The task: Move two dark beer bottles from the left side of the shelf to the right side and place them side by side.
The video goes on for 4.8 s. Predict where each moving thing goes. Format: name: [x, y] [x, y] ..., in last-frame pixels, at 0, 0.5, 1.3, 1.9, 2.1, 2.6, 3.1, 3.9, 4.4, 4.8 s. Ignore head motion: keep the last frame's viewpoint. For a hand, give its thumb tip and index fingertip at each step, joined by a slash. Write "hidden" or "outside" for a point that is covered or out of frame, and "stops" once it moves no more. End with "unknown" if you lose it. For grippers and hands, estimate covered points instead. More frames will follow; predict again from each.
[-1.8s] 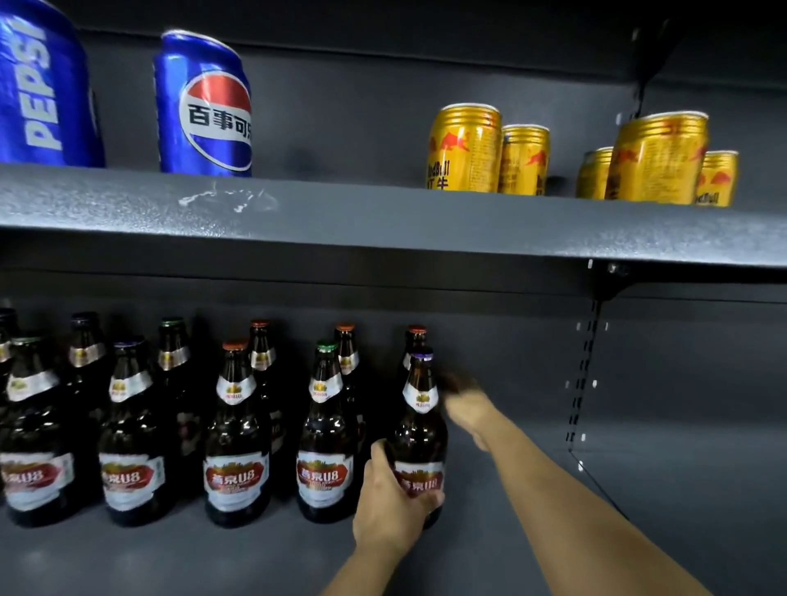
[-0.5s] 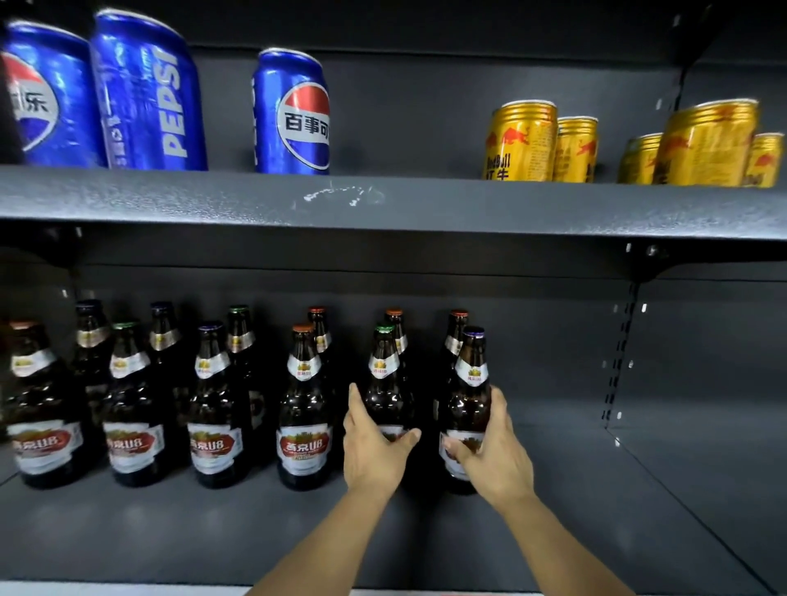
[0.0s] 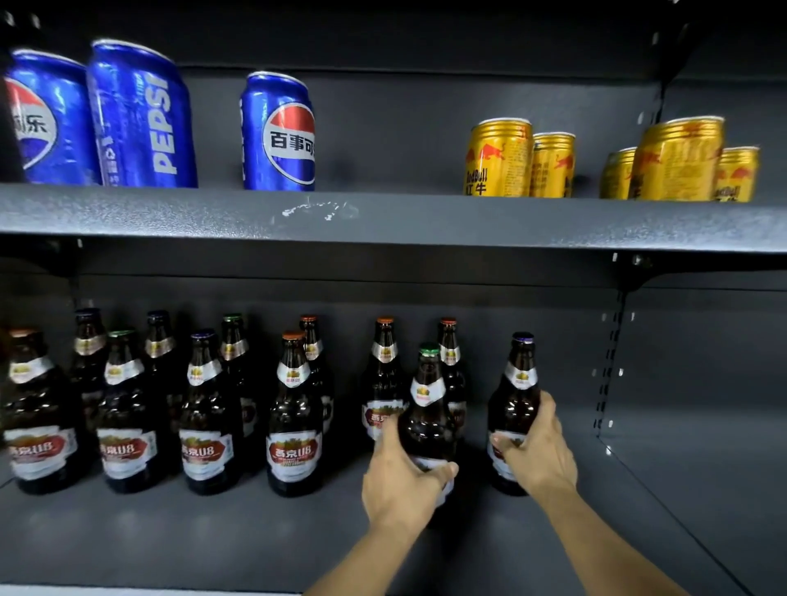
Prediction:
dark beer bottle with purple-blue cap: [514, 415] [548, 409] stops
dark beer bottle with green cap: [427, 433] [478, 422] [525, 438] [530, 436] [533, 437] [529, 441] [529, 441] [531, 442] [384, 452] [283, 393]
dark beer bottle with orange cap: [294, 415] [294, 415] [424, 418] [462, 419] [446, 414] stops
dark beer bottle with orange cap: [316, 381] [316, 381] [316, 381] [316, 381] [316, 381] [309, 379] [344, 404] [377, 413] stops
left hand: [457, 465]/[412, 417] [484, 446]/[424, 387] [459, 449]/[413, 417] [489, 452]/[440, 416] [475, 446]/[425, 415] [347, 396]/[286, 371] [370, 422]/[327, 388] [398, 439]/[353, 390] [291, 414]/[256, 379] [236, 417]/[175, 376]
right hand: [496, 436]/[536, 391] [526, 402]/[553, 384] [493, 453]/[557, 418] [501, 458]/[564, 413] [504, 443]/[573, 412] [419, 446]/[467, 412] [429, 450]/[476, 413] [514, 441]/[561, 431] [359, 465]/[416, 433] [267, 391]/[301, 379]

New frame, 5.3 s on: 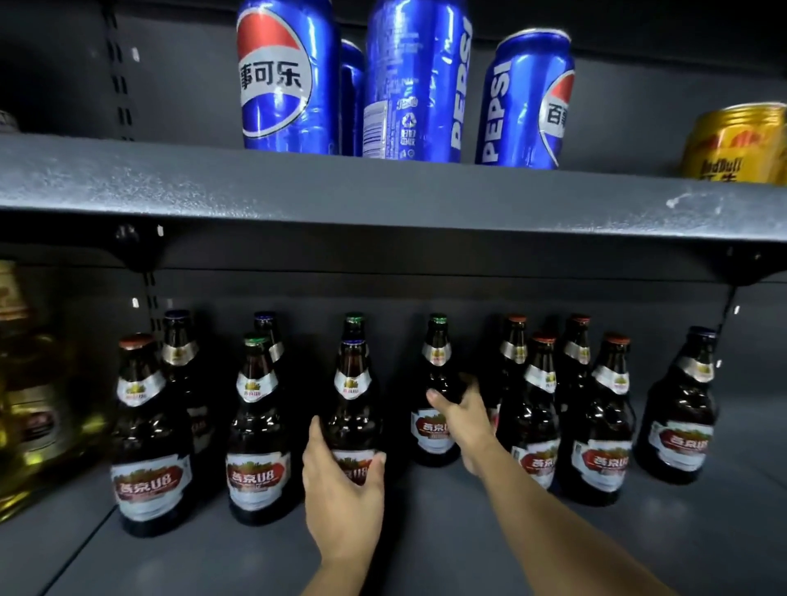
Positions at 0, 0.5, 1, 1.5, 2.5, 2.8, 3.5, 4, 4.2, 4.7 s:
dark beer bottle with green cap: [355, 362] [359, 381] [392, 408] [452, 433] stops
dark beer bottle with blue cap: [354, 428] [344, 424] [333, 428] [350, 418] [355, 397] [355, 397] [357, 395] [355, 381] stops
dark beer bottle with green cap: [258, 433] [258, 433] [258, 433] [258, 433] [258, 433] [258, 429] [247, 435] [248, 434] [244, 436] [224, 444]
dark beer bottle with blue cap: [273, 381] [273, 381] [273, 381] [273, 381] [273, 381] [273, 381] [273, 381] [273, 381] [270, 373] [314, 432]
left hand: [381, 455]/[315, 413] [373, 453]/[301, 414] [367, 453]/[296, 424] [379, 443]/[312, 416] [312, 414]/[236, 387] [291, 447]/[224, 400] [288, 466]/[215, 416] [287, 466]/[214, 415] [286, 467]/[208, 415] [270, 467]/[189, 425]
right hand: [425, 391]/[447, 377] [355, 369]/[369, 351] [378, 389]/[403, 371] [447, 405]/[469, 378] [374, 423]/[380, 376] [304, 376]/[311, 354] [333, 435]/[397, 402] [281, 377]/[302, 360] [261, 362]/[277, 361] [294, 405]/[331, 375]

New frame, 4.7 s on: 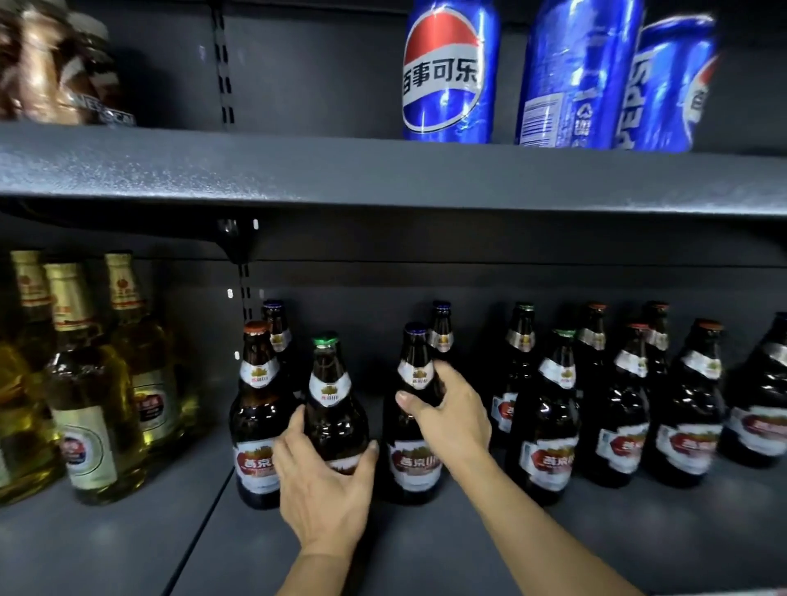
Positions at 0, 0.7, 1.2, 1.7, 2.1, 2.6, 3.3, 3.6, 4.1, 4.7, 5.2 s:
dark beer bottle with purple-blue cap: [761, 393] [761, 393] [761, 393] [761, 393] [755, 393] outside [410, 467] [357, 446] [273, 420] stops
dark beer bottle with green cap: [334, 424] [353, 400] [364, 374] [347, 368] stops
dark beer bottle with blue cap: [414, 414] [445, 420] stops
dark beer bottle with orange cap: [259, 417] [259, 417] [259, 417] [259, 417] [259, 417] [259, 417] [263, 417] [262, 417] [179, 426] [307, 444] [362, 424]
left hand: [375, 446]/[303, 406] [382, 422]/[329, 382] [387, 394]/[343, 365] [636, 409]/[628, 378] outside [706, 479]/[720, 462] [301, 441]/[205, 412] [296, 453]/[239, 416] [220, 464]/[144, 416] [346, 498]/[271, 426] [379, 459]/[335, 417]
right hand: [397, 389]/[423, 360] [432, 396]/[467, 356] [537, 429]/[546, 401] outside [730, 391]/[784, 373] outside [356, 494]/[418, 428] [312, 465]/[372, 401] [225, 424]/[291, 381] [317, 463]/[338, 424] [332, 453]/[386, 401]

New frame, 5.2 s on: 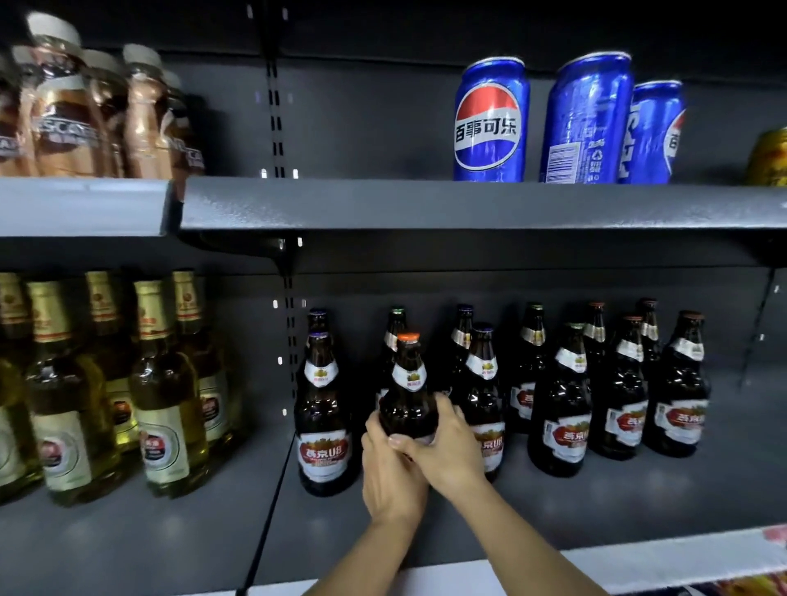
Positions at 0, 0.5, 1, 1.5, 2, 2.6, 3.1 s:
left hand: [425, 440]/[382, 407] [428, 463]/[387, 410] [424, 468]/[379, 413] [356, 442]/[299, 408] [353, 443]/[296, 409] [354, 443]/[295, 407] [339, 437]/[268, 403]
right hand: [387, 435]/[426, 392] [446, 424]/[464, 403] [461, 440]/[502, 398] [446, 434]/[461, 406] [395, 441]/[439, 389] [545, 438]/[576, 416] [542, 436]/[583, 416]

